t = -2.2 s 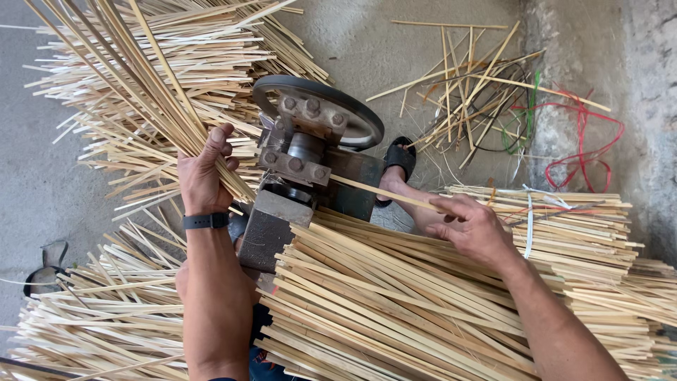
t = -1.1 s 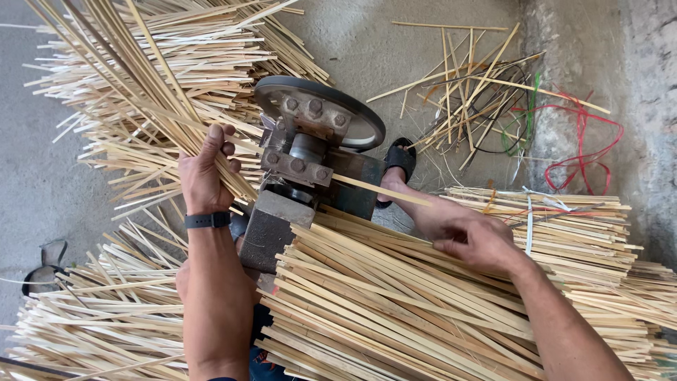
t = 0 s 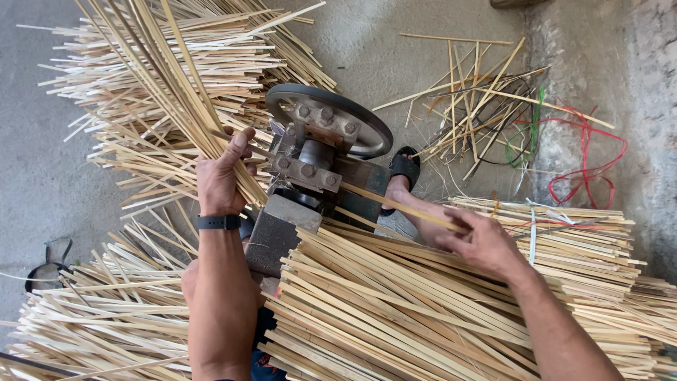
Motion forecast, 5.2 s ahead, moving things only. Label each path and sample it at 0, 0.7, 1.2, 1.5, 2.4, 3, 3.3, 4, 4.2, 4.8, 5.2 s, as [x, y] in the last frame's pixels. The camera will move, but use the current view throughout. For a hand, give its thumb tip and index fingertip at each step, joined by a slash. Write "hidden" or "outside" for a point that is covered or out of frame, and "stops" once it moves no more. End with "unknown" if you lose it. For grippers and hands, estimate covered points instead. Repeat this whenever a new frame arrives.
bundle of bamboo strips: [182, 101] [160, 100] [175, 99] [177, 93] [149, 105] [174, 99] [167, 98] [180, 98] [183, 95] [184, 95] [153, 95]
bamboo strip: [360, 192] [113, 105] hidden hidden hidden hidden hidden hidden hidden hidden hidden
bamboo strip: hidden hidden [421, 212] [359, 187] hidden hidden hidden hidden hidden hidden hidden
bamboo strip: hidden hidden hidden hidden [423, 211] [264, 152] [135, 105] hidden hidden hidden hidden
bamboo strip: hidden hidden hidden hidden hidden hidden [417, 236] [388, 198] [352, 187] [128, 93] hidden
left hand: [240, 137]/[234, 131] [212, 126]/[219, 132] [235, 134]/[227, 125] [235, 136]/[227, 128] [200, 127]/[212, 137] [237, 133]/[244, 134] [220, 132]/[225, 129] [241, 134]/[231, 124] [237, 132]/[229, 124] [235, 131]/[231, 127] [206, 127]/[219, 133]
right hand: [441, 245]/[449, 216] [466, 256]/[464, 247] [477, 228]/[475, 225] [431, 233]/[431, 210] [482, 233]/[481, 220] [452, 247]/[455, 231] [480, 251]/[478, 246] [468, 225]/[465, 224] [451, 196]/[438, 194] [450, 262]/[453, 254] [469, 262]/[467, 253]

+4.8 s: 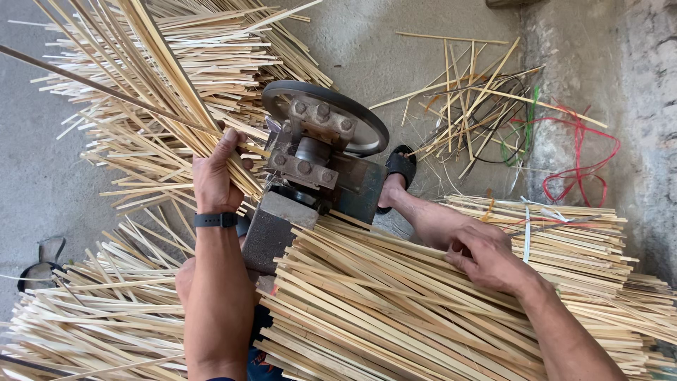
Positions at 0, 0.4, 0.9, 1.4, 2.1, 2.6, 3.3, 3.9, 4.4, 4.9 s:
bundle of bamboo strips: [178, 97] [147, 98] [160, 102] [157, 101] [169, 101] [120, 113] [176, 109] [171, 105] [183, 107] [158, 104]
bamboo strip: hidden [407, 234] [379, 197] [130, 102] hidden hidden hidden hidden hidden hidden
bamboo strip: hidden hidden hidden [421, 230] [249, 147] hidden hidden hidden hidden hidden
bamboo strip: hidden hidden hidden hidden hidden hidden hidden [430, 207] [374, 187] hidden
left hand: [231, 132]/[226, 128] [201, 129]/[214, 134] [224, 139]/[218, 130] [214, 132]/[216, 126] [233, 134]/[237, 132] [185, 132]/[193, 134] [234, 127]/[244, 126] [234, 135]/[233, 130] [242, 135]/[241, 126] [208, 129]/[217, 131]
right hand: [448, 258]/[451, 251] [466, 258]/[464, 249] [438, 232]/[438, 212] [482, 248]/[480, 235] [450, 252]/[452, 246] [464, 237]/[462, 226] [471, 259]/[471, 245] [489, 237]/[490, 226] [457, 234]/[462, 204] [490, 251]/[489, 238]

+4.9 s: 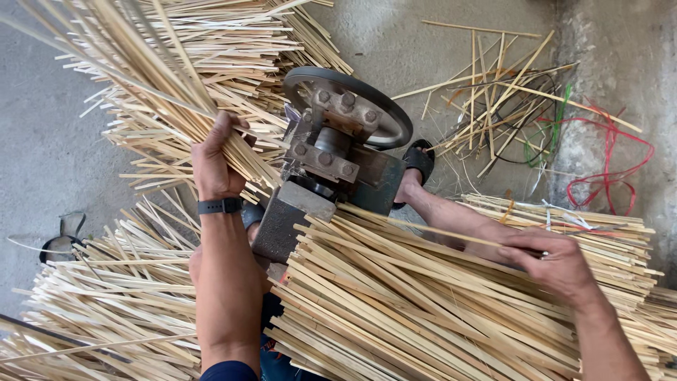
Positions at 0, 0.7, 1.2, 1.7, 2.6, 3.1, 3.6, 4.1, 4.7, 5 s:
bundle of bamboo strips: [178, 90] [192, 93] [161, 96] [190, 92] [190, 95] [198, 90] [152, 98] [198, 94] [195, 93] [131, 96]
bamboo strip: [439, 232] [268, 134] hidden hidden hidden hidden hidden hidden hidden hidden
bamboo strip: hidden hidden [453, 204] [304, 136] hidden hidden hidden hidden hidden hidden
bamboo strip: hidden hidden hidden hidden [442, 214] [177, 93] hidden hidden hidden hidden
bamboo strip: hidden hidden hidden hidden hidden hidden hidden [445, 209] [173, 90] hidden
bamboo strip: hidden hidden hidden hidden hidden hidden hidden hidden [426, 230] [436, 206]
left hand: [226, 117]/[234, 120] [247, 122]/[252, 118] [215, 117]/[224, 117] [246, 122]/[240, 107] [238, 123]/[236, 117] [247, 118]/[245, 113] [199, 114]/[207, 113] [252, 133]/[246, 124] [240, 121]/[238, 116] [191, 114]/[200, 113]
right hand: [505, 254]/[504, 241] [464, 268]/[465, 262] [532, 246]/[534, 235] [485, 253]/[487, 232] [513, 250]/[510, 240] [463, 264]/[468, 259] [470, 269]/[467, 265] [522, 251]/[523, 242] [483, 245]/[481, 236] [513, 237]/[508, 233]

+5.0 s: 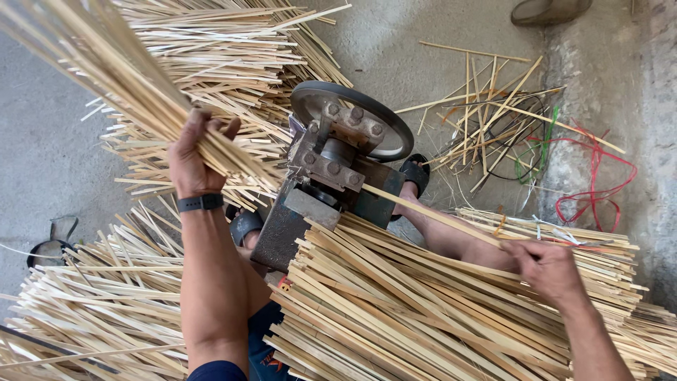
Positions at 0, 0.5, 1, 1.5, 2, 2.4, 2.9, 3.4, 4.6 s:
bundle of bamboo strips: [143, 93] [199, 92] [108, 128] [28, 338] [88, 342] [101, 315] [102, 317] hidden hidden
bamboo strip: [434, 215] [270, 136] hidden hidden hidden hidden hidden hidden hidden
left hand: [200, 114]/[208, 114] [250, 120]/[244, 115] [169, 136]/[165, 130] [125, 343]/[80, 363] [145, 369]/[95, 371] [175, 324]/[104, 373] [163, 346]/[116, 373] [148, 372]/outside [277, 131]/[277, 125]
right hand: [508, 248]/[503, 244] [446, 274]/[451, 264] [462, 274]/[461, 266] [449, 246]/[451, 241] [428, 240]/[439, 235] [389, 216]/[395, 210] [377, 220]/[381, 214] [418, 238]/[421, 231] [479, 259]/[478, 241]

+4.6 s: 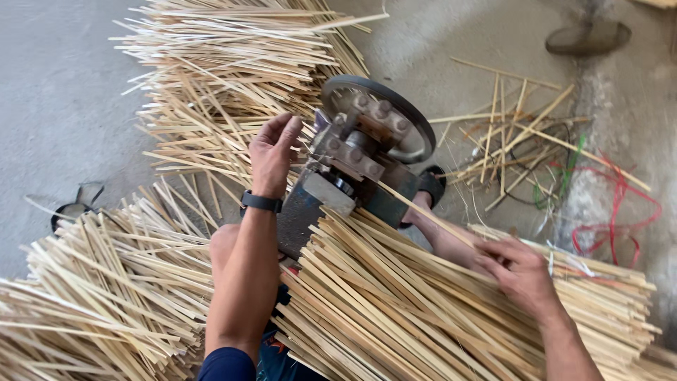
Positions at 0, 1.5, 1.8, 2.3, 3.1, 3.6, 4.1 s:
small bundle of bamboo strips: hidden [193, 95] [218, 94] [243, 91] [242, 93] [233, 94] [214, 92]
bamboo strip: hidden [457, 239] [431, 221] [213, 83] hidden hidden hidden
bamboo strip: hidden hidden hidden hidden [412, 209] [197, 83] hidden
left hand: [294, 122]/[294, 116] [223, 107]/[246, 110] [241, 110]/[254, 111] [265, 108]/[281, 115] [274, 112]/[281, 118] [254, 107]/[270, 116] [229, 108]/[253, 120]
right hand: [482, 262]/[482, 245] [528, 283]/[528, 273] [483, 264]/[487, 247] [477, 285]/[478, 283] [473, 263]/[485, 243] [469, 279]/[470, 274] [476, 278]/[474, 272]

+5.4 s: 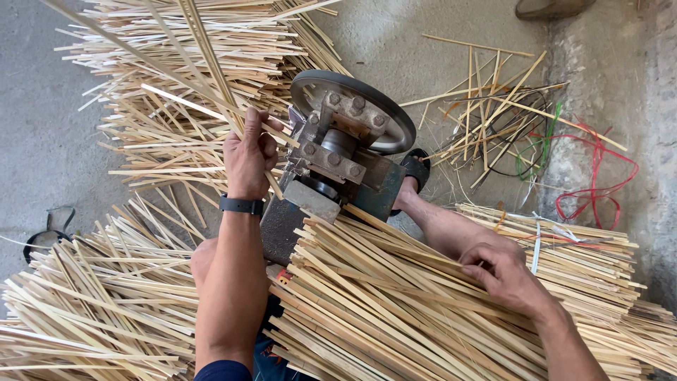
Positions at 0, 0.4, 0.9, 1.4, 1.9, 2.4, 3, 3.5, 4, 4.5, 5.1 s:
small bundle of bamboo strips: [224, 93] [178, 97] [216, 93] [190, 86] [205, 94] [236, 99] [202, 104] [218, 102] [230, 98] [192, 100] [217, 93]
dark bamboo strip: hidden hidden hidden [431, 219] [395, 194] [213, 85] [199, 82] [216, 80] [233, 70] hidden hidden
bamboo strip: hidden [443, 221] [406, 202] [183, 97] hidden hidden hidden hidden hidden hidden hidden
bamboo strip: hidden hidden hidden hidden hidden hidden hidden [455, 217] [280, 130] hidden hidden
bamboo strip: hidden hidden hidden hidden hidden hidden hidden hidden hidden [450, 217] [189, 72]
left hand: [247, 110]/[267, 117] [205, 112]/[231, 117] [253, 110]/[258, 111] [218, 111]/[240, 117] [237, 107]/[244, 118] [259, 108]/[273, 120] [217, 107]/[242, 113] [248, 108]/[259, 118] [266, 112]/[279, 123] [218, 110]/[239, 117] [255, 107]/[272, 118]
right hand: [464, 272]/[464, 267] [514, 255]/[513, 247] [476, 240]/[476, 230] [503, 254]/[503, 244] [473, 238]/[474, 224] [488, 267]/[486, 261] [516, 281]/[518, 272] [526, 264]/[528, 247] [490, 272]/[490, 264] [520, 251]/[520, 245] [501, 263]/[497, 259]

